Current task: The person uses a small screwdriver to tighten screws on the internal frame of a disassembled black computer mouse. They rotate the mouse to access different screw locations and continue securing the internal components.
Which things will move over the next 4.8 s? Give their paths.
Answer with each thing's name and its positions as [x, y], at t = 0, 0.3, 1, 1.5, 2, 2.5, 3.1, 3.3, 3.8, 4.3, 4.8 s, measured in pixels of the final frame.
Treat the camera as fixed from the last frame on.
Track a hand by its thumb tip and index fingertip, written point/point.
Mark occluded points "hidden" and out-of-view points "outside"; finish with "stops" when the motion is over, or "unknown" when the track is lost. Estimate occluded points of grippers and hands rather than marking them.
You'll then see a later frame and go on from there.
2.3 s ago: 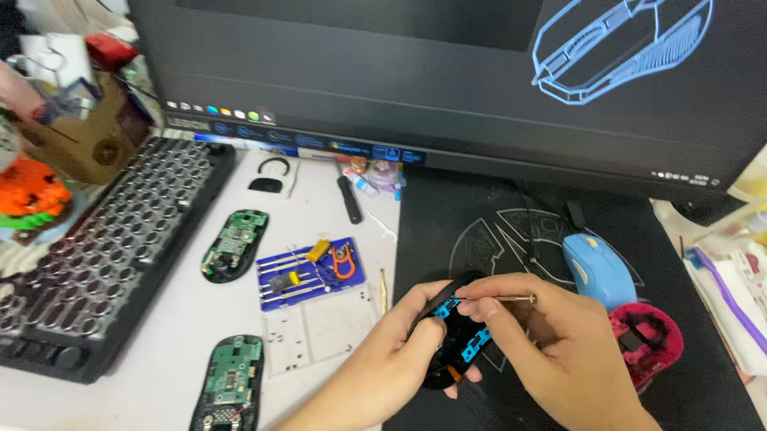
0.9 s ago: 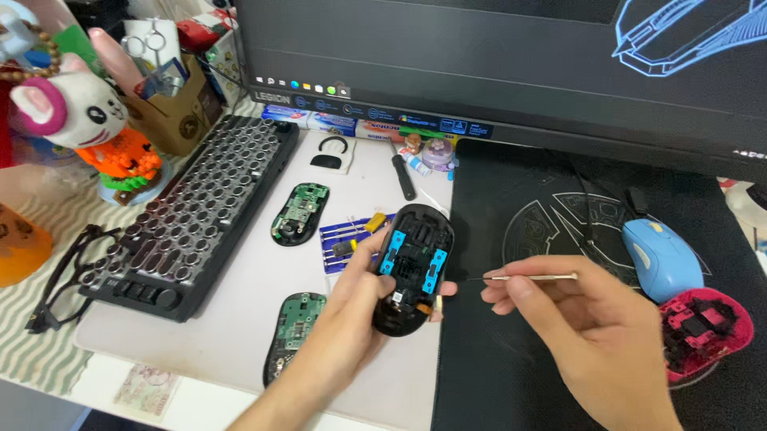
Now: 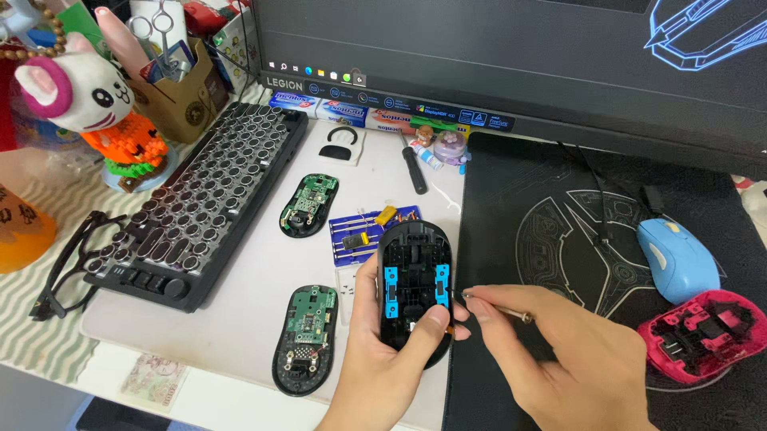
black mouse shell with blue inner parts: [415, 291] [411, 289] [411, 301] [401, 290] [402, 267] [408, 262] [430, 269] [434, 269] [410, 255] [417, 260] [420, 259]
small silver screwdriver: [496, 308] [488, 303] [468, 306] [448, 301] [439, 269] [453, 267] [472, 275] [475, 276] [460, 267] stops
left hand: [440, 308]/[403, 247] [437, 306]/[396, 246] [438, 315]/[414, 263] [423, 313]/[400, 242] [418, 292]/[390, 220] [422, 286]/[392, 214] [409, 308]/[442, 225] [411, 313]/[446, 226] [426, 281]/[413, 211] [424, 287]/[421, 210] [418, 287]/[424, 213]
right hand: [487, 300]/[476, 289] [476, 307]/[477, 300] [468, 313]/[464, 310] [480, 301]/[458, 310] [445, 278]/[429, 265] [439, 275]/[433, 257] [465, 274]/[472, 289] [467, 277]/[481, 294] [455, 272]/[442, 262] [450, 274]/[442, 273] [454, 277]/[443, 276]

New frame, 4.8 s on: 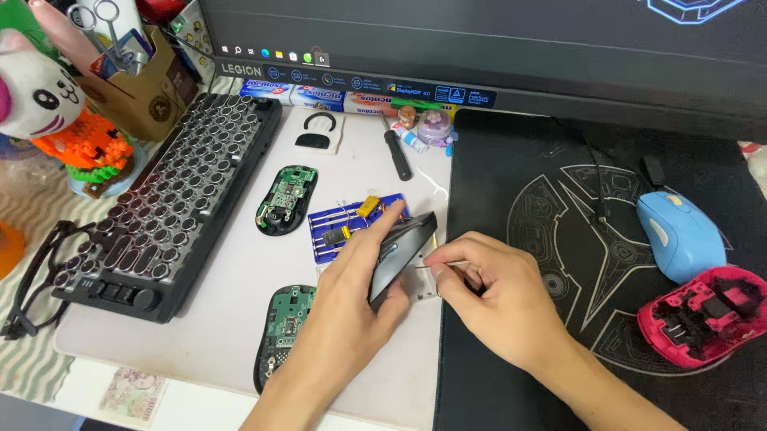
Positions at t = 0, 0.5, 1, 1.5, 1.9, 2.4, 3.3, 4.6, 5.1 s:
black mouse shell with blue inner parts: [399, 255] [367, 251] [364, 258] [368, 256] [366, 255] [362, 254] [371, 257] [401, 222] [386, 227]
small silver screwdriver: [446, 265] [506, 253] [463, 294] [444, 308] [434, 315] [431, 318] [404, 309] [433, 279] [441, 281]
left hand: [399, 285]/[401, 205] [329, 234]/[393, 212] [316, 234]/[392, 222] [361, 259]/[396, 224] [320, 242]/[388, 219] [314, 236]/[380, 211] [332, 265]/[370, 217] [382, 215]/[392, 190] [342, 217]/[408, 199]
right hand: [440, 271]/[428, 270] [479, 263]/[490, 249] [460, 300]/[439, 283] [432, 301]/[417, 314] [422, 308]/[413, 322] [416, 313]/[406, 315] [400, 325]/[422, 334] [421, 288]/[421, 281] [428, 288]/[428, 290]

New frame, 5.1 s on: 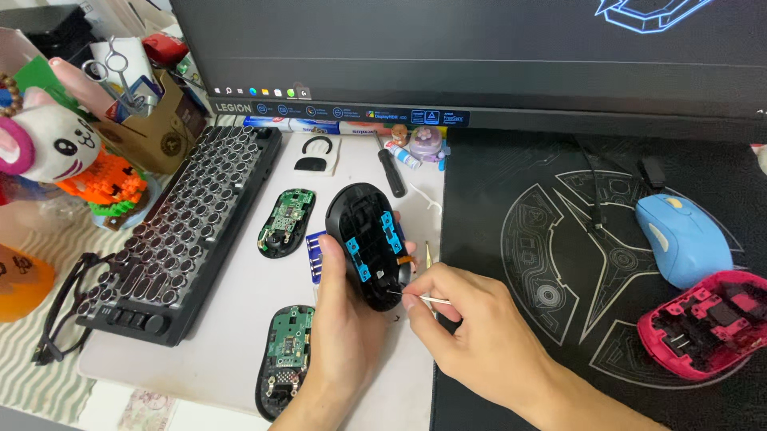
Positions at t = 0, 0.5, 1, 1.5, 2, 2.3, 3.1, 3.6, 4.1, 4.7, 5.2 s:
black mouse shell with blue inner parts: [369, 247] [378, 252] [382, 248] [404, 241] [386, 241] [366, 241] [305, 254] [356, 326] [364, 331] [357, 328] [349, 325]
small silver screwdriver: [424, 298] [421, 301] [422, 296] [418, 299] [421, 297] [414, 299] [460, 257] [500, 273] [462, 333] [436, 353] [434, 356]
left hand: [324, 241]/[392, 218] [345, 255]/[371, 217] [351, 244]/[377, 214] [387, 241]/[405, 208] [377, 248]/[392, 210] [331, 227]/[371, 209] [257, 247]/[317, 211] [302, 310]/[378, 276] [314, 311]/[386, 287] [306, 310]/[373, 280] [295, 310]/[370, 282]
right hand: [412, 305]/[411, 308] [412, 310]/[410, 310] [405, 301]/[398, 295] [407, 301]/[407, 302] [416, 304]/[405, 300] [406, 307]/[399, 296] [475, 262]/[453, 266] [489, 276]/[467, 261] [441, 328]/[438, 331] [410, 349]/[415, 354] [411, 347]/[411, 356]

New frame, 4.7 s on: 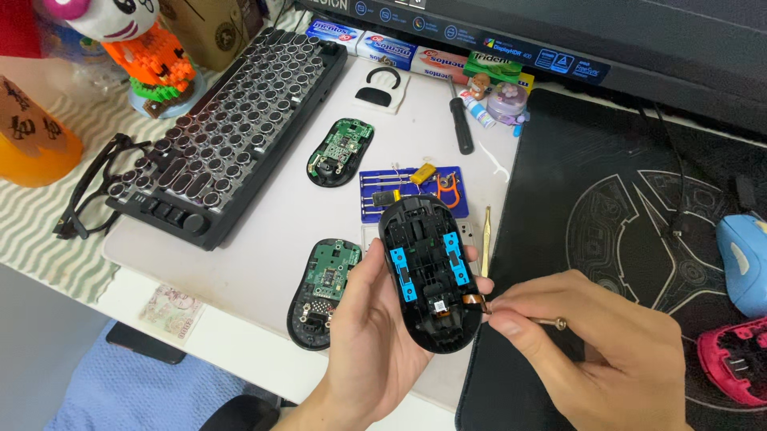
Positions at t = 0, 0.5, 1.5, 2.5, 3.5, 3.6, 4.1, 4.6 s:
black mouse shell with blue inner parts: [430, 274] [425, 269] [421, 216] [444, 211] [417, 208] [414, 214] [418, 221] [422, 219]
small silver screwdriver: [523, 318] [521, 320] [473, 253] [475, 239] [527, 267] [506, 282] [496, 292] [482, 292]
left hand: [380, 242]/[454, 228] [373, 238]/[454, 229] [386, 204]/[434, 202] [434, 191]/[445, 176] [352, 178]/[443, 169] [344, 189]/[442, 176] [347, 201]/[447, 184] [358, 203]/[452, 185]
right hand: [493, 308]/[495, 314] [493, 306]/[493, 315] [494, 259]/[479, 271] [483, 253]/[479, 232] [524, 269]/[501, 261] [510, 285]/[481, 272] [480, 289]/[460, 281] [465, 287]/[462, 280]

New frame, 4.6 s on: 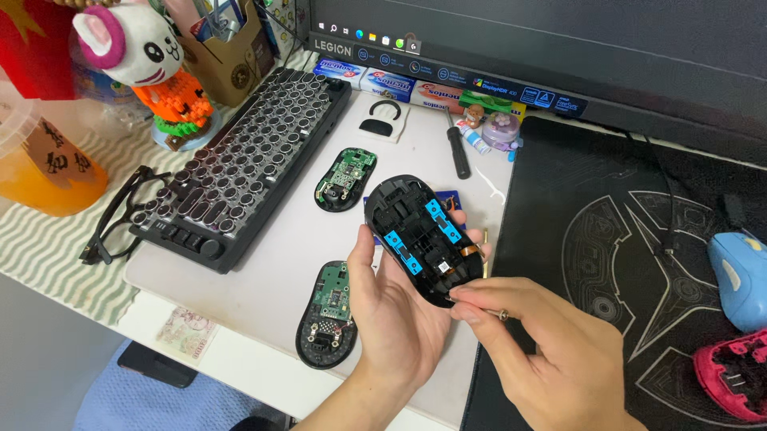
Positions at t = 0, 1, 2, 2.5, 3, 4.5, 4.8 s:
black mouse shell with blue inner parts: [423, 241] [426, 237] [442, 233] [442, 236] [451, 226] [352, 217] [331, 242]
small silver screwdriver: [479, 308] [483, 293] [461, 291] [451, 295] hidden [455, 389] hidden
left hand: [364, 227]/[449, 208] [384, 241]/[420, 204] [411, 201]/[457, 190] [415, 208]/[445, 200] [427, 194]/[429, 190] [300, 189]/[374, 175] [277, 216]/[354, 196]
right hand: [464, 303]/[460, 296] [476, 290]/[476, 319] [480, 301]/[463, 291] [450, 306]/[462, 314] [467, 283]/[454, 281] [445, 382]/[451, 387] [467, 301]/[466, 305]

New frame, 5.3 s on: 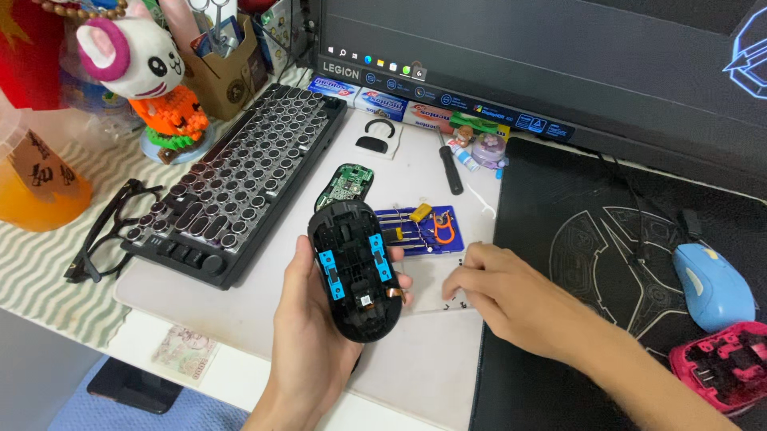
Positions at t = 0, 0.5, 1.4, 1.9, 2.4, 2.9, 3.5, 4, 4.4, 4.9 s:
black mouse shell with blue inner parts: [355, 271] [366, 274] [363, 271] [386, 287] [428, 301] [450, 317] [448, 329] [453, 327] [455, 327] [458, 332]
small silver screwdriver: hidden hidden [487, 283] [515, 290] [550, 299] [562, 309] [577, 322] [539, 334] [564, 333] [560, 325]
left hand: [305, 240]/[377, 229] [320, 241]/[387, 230] [316, 238]/[383, 229] [339, 250]/[409, 241] [384, 263]/[463, 271] [413, 285]/[484, 286] [421, 291]/[484, 299] [424, 290]/[480, 296] [427, 294]/[483, 298] [430, 298]/[489, 309]
right hand: [466, 291]/[444, 303] [479, 288]/[465, 314] [495, 278]/[476, 288] [523, 278]/[499, 247] [558, 306]/[547, 297] [593, 315]/[561, 295] [587, 311]/[551, 324] [539, 331]/[539, 331] [567, 327]/[566, 318] [556, 318]/[543, 310]

